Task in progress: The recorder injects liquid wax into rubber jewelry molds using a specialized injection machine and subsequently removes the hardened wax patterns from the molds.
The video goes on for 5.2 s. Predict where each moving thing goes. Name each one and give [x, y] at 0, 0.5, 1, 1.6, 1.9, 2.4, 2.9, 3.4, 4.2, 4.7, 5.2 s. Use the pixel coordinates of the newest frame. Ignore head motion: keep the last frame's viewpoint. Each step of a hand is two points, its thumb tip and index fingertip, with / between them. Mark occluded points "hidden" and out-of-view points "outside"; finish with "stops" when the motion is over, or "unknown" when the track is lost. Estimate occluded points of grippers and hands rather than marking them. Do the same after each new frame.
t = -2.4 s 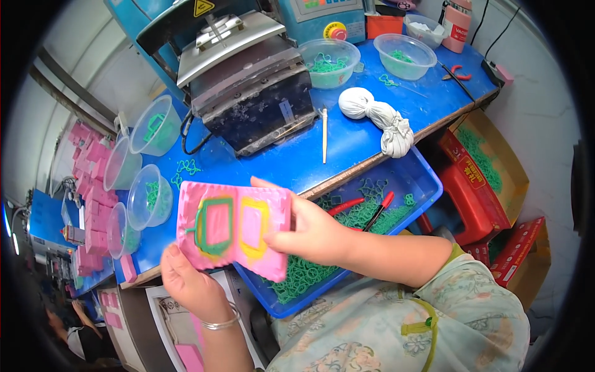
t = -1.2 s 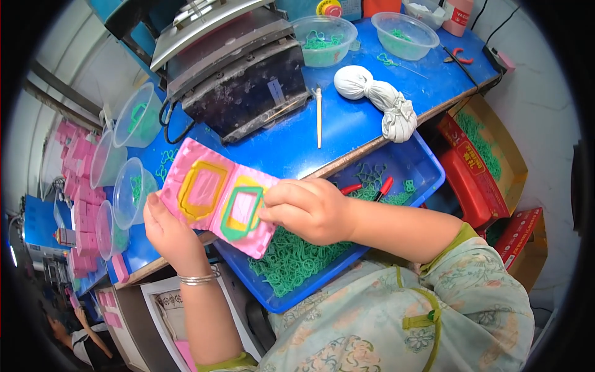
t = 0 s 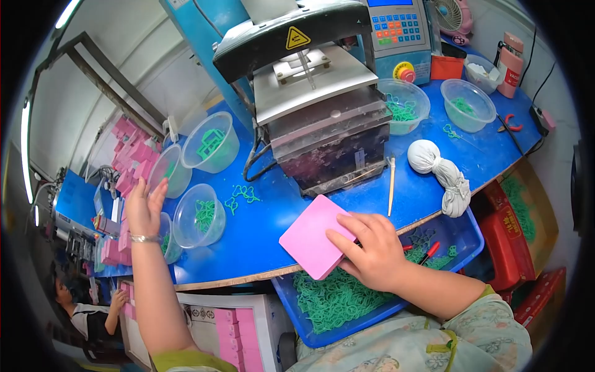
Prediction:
pink rubber mold: [318, 236] [325, 314] [345, 342] [327, 301] [325, 301] [334, 308] [337, 294] [246, 292] [308, 227] [343, 315] [353, 274]
pink rubber mold: hidden hidden hidden hidden hidden hidden hidden hidden [339, 229] [316, 232] [316, 232]
clear plastic plate: [327, 121] [327, 121] [327, 121] [327, 121] [327, 121] [327, 121] [327, 121] [328, 121] [344, 303] [363, 282] [358, 311]
left hand: [146, 175]/[154, 173] [316, 333]/[306, 289] [333, 354]/[329, 325] [330, 309]/[313, 291] [330, 307]/[311, 293] [334, 325]/[320, 302] [343, 318]/[312, 284] [245, 330]/[261, 267] [320, 260]/[292, 207] [351, 332]/[360, 330] [314, 317]/[285, 262]
right hand: [341, 264]/[335, 230] [344, 328]/[334, 294] [364, 341]/[353, 325] [348, 301]/[351, 275] [346, 299]/[356, 283] [350, 318]/[348, 296] [347, 302]/[330, 275] [365, 110]/[333, 140] [388, 330]/[355, 301] [381, 338]/[360, 335] [405, 335]/[367, 309]

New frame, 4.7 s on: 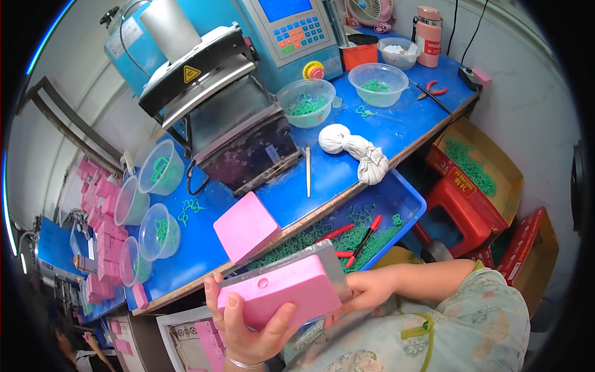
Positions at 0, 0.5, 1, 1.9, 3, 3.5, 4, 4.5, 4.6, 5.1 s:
pink rubber mold: [281, 293] [283, 256] [229, 132] hidden hidden hidden hidden hidden hidden hidden
pink rubber mold: [246, 227] [246, 227] [265, 227] [185, 320] [182, 336] stops
pink rubber mold: outside outside outside outside [189, 371] [262, 319] [254, 299] [267, 299] [267, 302] [257, 275]
clear plastic plate: [302, 265] [297, 289] [245, 171] [238, 112] [232, 126] stops
left hand: [301, 312]/[291, 300] [249, 295]/[220, 253] [277, 239]/[240, 205] [201, 322]/[167, 329] outside/[177, 370] [286, 339]/[277, 334] [248, 322]/[267, 264] [299, 331]/[267, 277] [290, 327]/[269, 278] [216, 308]/[227, 279]
right hand: [337, 314]/[316, 315] [350, 304]/[310, 288] [307, 158]/[264, 154] [290, 92]/[282, 114] [277, 128]/[275, 159] [252, 318]/[226, 291] [286, 338]/[249, 277] [260, 318]/[234, 264] [264, 312]/[233, 262] [282, 257]/[257, 215]

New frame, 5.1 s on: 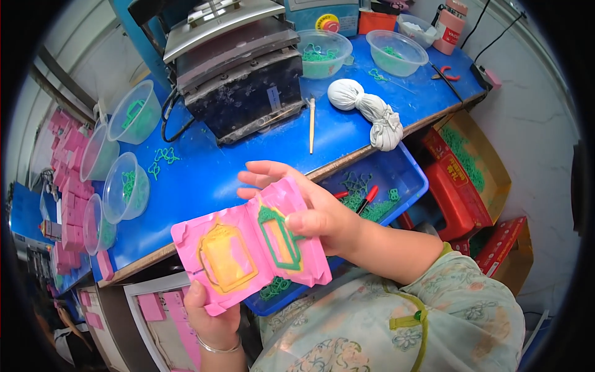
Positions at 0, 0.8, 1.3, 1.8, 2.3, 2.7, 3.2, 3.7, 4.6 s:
pink rubber mold: [251, 245] [232, 217] [215, 220] [216, 220] [222, 221] [234, 205] [258, 163] [253, 170] [255, 168]
green wax frame pattern: [280, 238] [251, 226] [224, 240] [227, 234] [231, 228] [227, 221] [175, 246] [233, 239] [142, 194]
left hand: [192, 284]/[206, 245] [228, 255]/[213, 236] [236, 253]/[229, 258] [238, 248]/[232, 254] [217, 241]/[221, 249] [200, 234]/[209, 242] [183, 261]/[189, 255] [217, 272]/[211, 269] [129, 230]/[122, 219]
right hand: [292, 223]/[251, 166] [255, 228]/[258, 229] [232, 249]/[251, 245] [234, 248]/[257, 244] [241, 213]/[256, 232] [264, 162]/[264, 198] [288, 141]/[277, 156] [286, 198]/[287, 187] [280, 211]/[290, 196]

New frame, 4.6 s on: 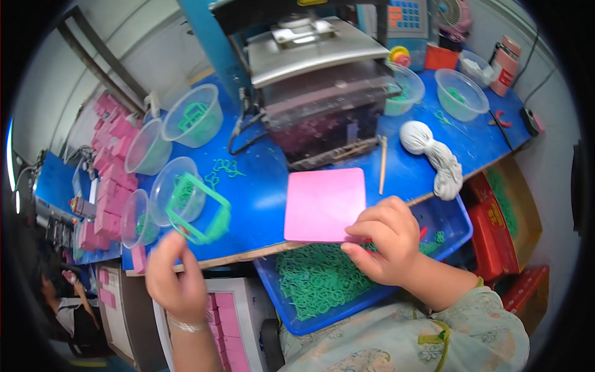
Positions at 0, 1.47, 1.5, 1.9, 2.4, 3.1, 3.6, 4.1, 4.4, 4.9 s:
pink rubber mold: hidden [309, 51] [309, 51] [309, 51] [309, 51] [309, 51] [309, 51] [309, 51] [324, 58] [352, 223]
pink rubber mold: [324, 205] [323, 322] [321, 322] [319, 314] [307, 298] [299, 294] [300, 290] [253, 300] [238, 290] [296, 230]
clear plastic plate: [324, 95] [324, 95] [324, 95] [324, 95] [324, 95] [324, 95] [324, 95] [324, 95] [330, 106] [343, 293]
left hand: [179, 243]/[175, 234] [324, 336]/[308, 308] [322, 336]/[306, 308] [306, 324]/[299, 296] [295, 314]/[283, 284] [288, 324]/[275, 283] [299, 314]/[265, 272] [258, 358]/[274, 259] [219, 354]/[251, 253] [313, 281]/[270, 196]
right hand: [342, 248]/[354, 236] [336, 335]/[337, 304] [336, 337]/[337, 304] [334, 337]/[342, 301] [324, 310]/[345, 278] [321, 300]/[308, 274] [320, 299]/[305, 273] [358, 111]/[315, 137] [370, 112]/[330, 132] [378, 297]/[334, 274]

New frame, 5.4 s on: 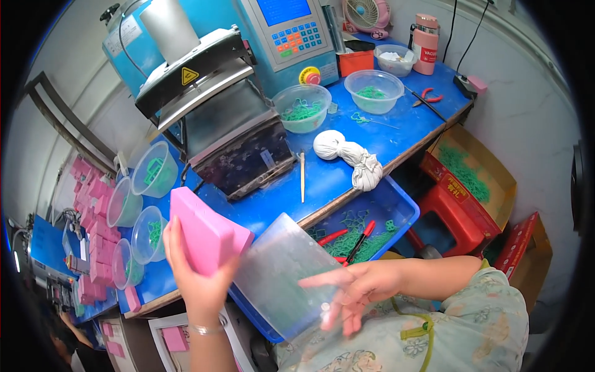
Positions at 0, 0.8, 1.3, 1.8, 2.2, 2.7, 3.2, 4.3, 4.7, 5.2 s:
pink rubber mold: [238, 236] [207, 252] [207, 252] [221, 239] [218, 245] [168, 362] [184, 360] stops
pink rubber mold: [201, 231] [264, 288] [254, 217] [222, 113] stops
pink rubber mold: hidden hidden hidden hidden hidden outside outside [282, 291] [278, 287] [270, 321]
clear plastic plate: [286, 276] [303, 257] [277, 276] [238, 142] [232, 132] [234, 126] stops
left hand: [242, 259]/[185, 220] [293, 310]/[277, 293] [231, 257]/[197, 233] [249, 252]/[208, 227] [251, 258]/[208, 234] [171, 353]/[162, 368] [193, 368]/outside [259, 305]/[235, 294] [224, 324]/[261, 270] [300, 338]/[218, 287]
right hand: [343, 304]/[305, 286] [327, 311]/[315, 318] [359, 267]/[294, 250] [280, 121]/[256, 129] [270, 104]/[264, 134] [279, 94]/[270, 118] [280, 95]/[270, 118] [287, 311]/[249, 274] [280, 321]/[262, 253] [298, 291]/[268, 248]

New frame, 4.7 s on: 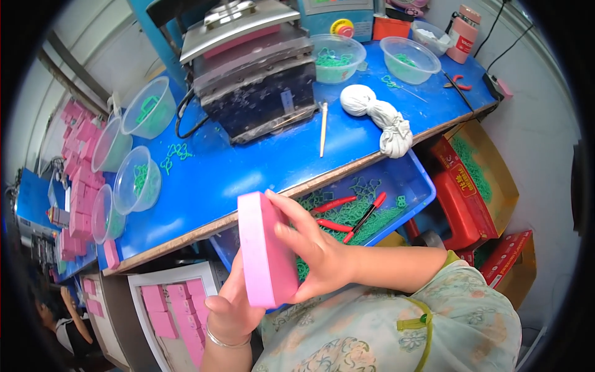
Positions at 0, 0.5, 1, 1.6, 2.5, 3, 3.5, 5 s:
pink rubber mold: [266, 249] [254, 286] [273, 275] [275, 267] [264, 240] [263, 243] [261, 244] [265, 173]
green wax frame pattern: hidden hidden hidden hidden [282, 257] [280, 265] [271, 259] [210, 246]
left hand: [215, 303]/[259, 232] [299, 319]/[209, 251] [285, 330]/[250, 237] [288, 316]/[251, 245] [279, 275]/[270, 271] [277, 277]/[269, 275] [275, 273]/[269, 267] [207, 270]/[210, 264]
right hand: [277, 296]/[269, 214] [313, 266]/[270, 206] [284, 315]/[260, 250] [285, 308]/[262, 207] [285, 265]/[284, 258] [285, 271]/[292, 264] [282, 274]/[295, 265] [245, 254]/[242, 246]

